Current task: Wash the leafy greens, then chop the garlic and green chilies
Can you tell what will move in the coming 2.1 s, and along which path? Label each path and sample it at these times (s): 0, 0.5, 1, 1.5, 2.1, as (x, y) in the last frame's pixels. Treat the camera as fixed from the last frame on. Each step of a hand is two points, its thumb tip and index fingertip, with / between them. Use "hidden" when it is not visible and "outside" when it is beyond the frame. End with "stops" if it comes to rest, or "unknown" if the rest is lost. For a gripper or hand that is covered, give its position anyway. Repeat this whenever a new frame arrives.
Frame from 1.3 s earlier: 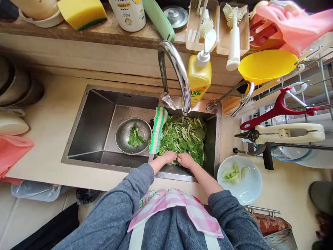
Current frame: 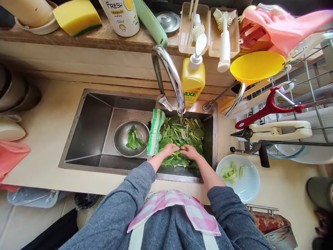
right hand: (182, 151)/(182, 150) (184, 151)/(183, 151) (183, 149)/(182, 153) (184, 152)/(185, 156) (190, 146)/(190, 150)

